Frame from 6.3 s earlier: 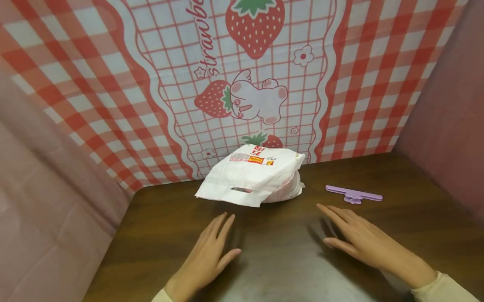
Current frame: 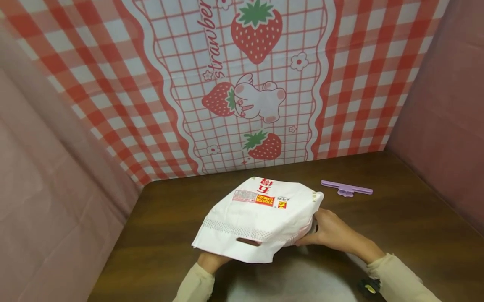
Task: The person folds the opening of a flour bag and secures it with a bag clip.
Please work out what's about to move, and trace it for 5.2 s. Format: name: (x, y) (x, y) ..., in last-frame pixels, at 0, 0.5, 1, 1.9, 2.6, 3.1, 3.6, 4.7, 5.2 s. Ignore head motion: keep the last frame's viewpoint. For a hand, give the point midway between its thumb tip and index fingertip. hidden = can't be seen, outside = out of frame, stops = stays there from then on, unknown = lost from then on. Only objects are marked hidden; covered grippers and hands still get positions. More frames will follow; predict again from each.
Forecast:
right hand: (300, 227) (302, 227) (326, 198) (297, 217) (284, 237) (278, 239) (272, 237) (278, 216) (275, 197)

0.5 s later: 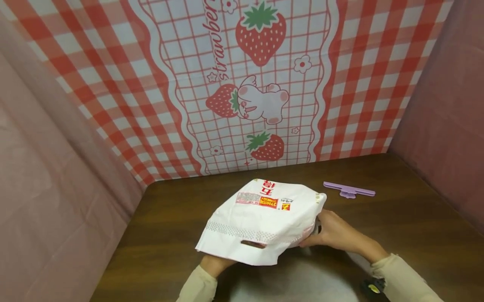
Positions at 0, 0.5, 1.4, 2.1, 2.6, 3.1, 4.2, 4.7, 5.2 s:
right hand: (304, 227) (328, 199) (299, 217) (286, 237) (281, 239) (275, 237) (281, 216) (279, 197) (282, 190)

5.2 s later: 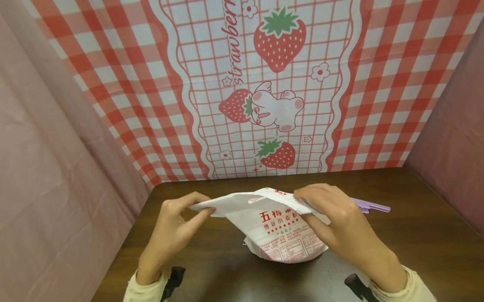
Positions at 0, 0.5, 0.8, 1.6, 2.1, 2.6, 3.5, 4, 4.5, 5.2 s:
white flour bag with red print: (274, 224) (278, 217) (277, 210) (288, 203) (285, 202) (283, 200) (287, 205) (289, 205) (288, 205) (292, 206)
left hand: (219, 208) (228, 202) (228, 194) (238, 179) (236, 181) (233, 182) (232, 177) (239, 175) (259, 188) (308, 160)
right hand: (301, 204) (310, 189) (315, 181) (334, 167) (335, 180) (332, 181) (338, 196) stops

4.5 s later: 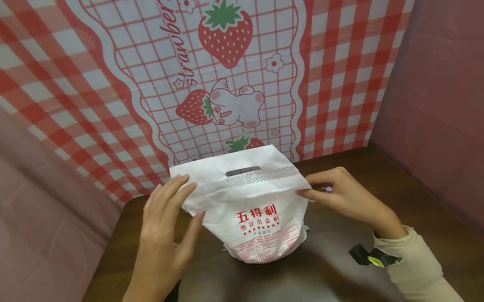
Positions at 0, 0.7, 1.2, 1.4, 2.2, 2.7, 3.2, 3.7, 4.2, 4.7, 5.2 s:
white flour bag with red print: (252, 205) (253, 206) (254, 209) (255, 209) (254, 211) (254, 213) (257, 216) (256, 219) stops
left hand: (206, 195) (263, 157) (256, 164) (255, 163) (253, 164) (252, 168) (251, 170) (244, 176) (241, 177) stops
right hand: (301, 192) (301, 193) (310, 191) (311, 190) (307, 195) (307, 194) (300, 196) (302, 196) (301, 196) (306, 192) (308, 195)

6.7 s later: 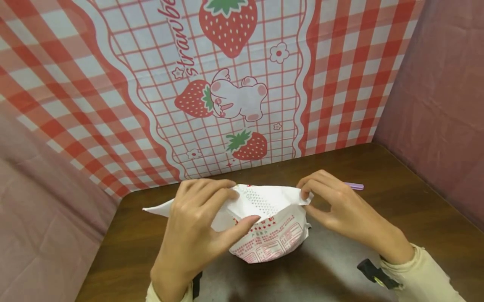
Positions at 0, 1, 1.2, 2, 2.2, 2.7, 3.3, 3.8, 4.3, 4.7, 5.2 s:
white flour bag with red print: (259, 221) (258, 221) (258, 222) (260, 221) (259, 221) (255, 221) (246, 222) (245, 223) (247, 221) (251, 221) (251, 220)
left hand: (251, 207) (235, 202) (236, 201) (245, 202) (244, 200) (241, 199) (240, 198) (243, 199) (241, 198) (242, 201) (241, 202)
right hand: (308, 202) (305, 198) (299, 196) (303, 198) (302, 199) (290, 199) (246, 200) (246, 203) (250, 202) (260, 203) (263, 203)

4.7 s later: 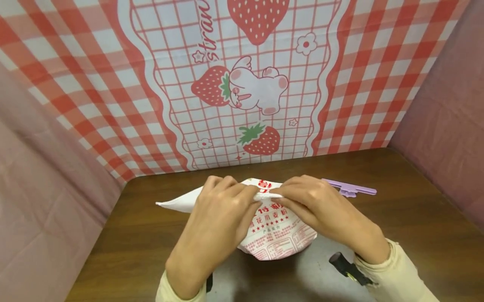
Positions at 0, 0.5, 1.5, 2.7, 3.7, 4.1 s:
left hand: (263, 197) (262, 199) (260, 199) (257, 196) (237, 209) (236, 209)
right hand: (281, 201) (282, 201) (295, 200) (316, 196) (322, 195) (333, 186)

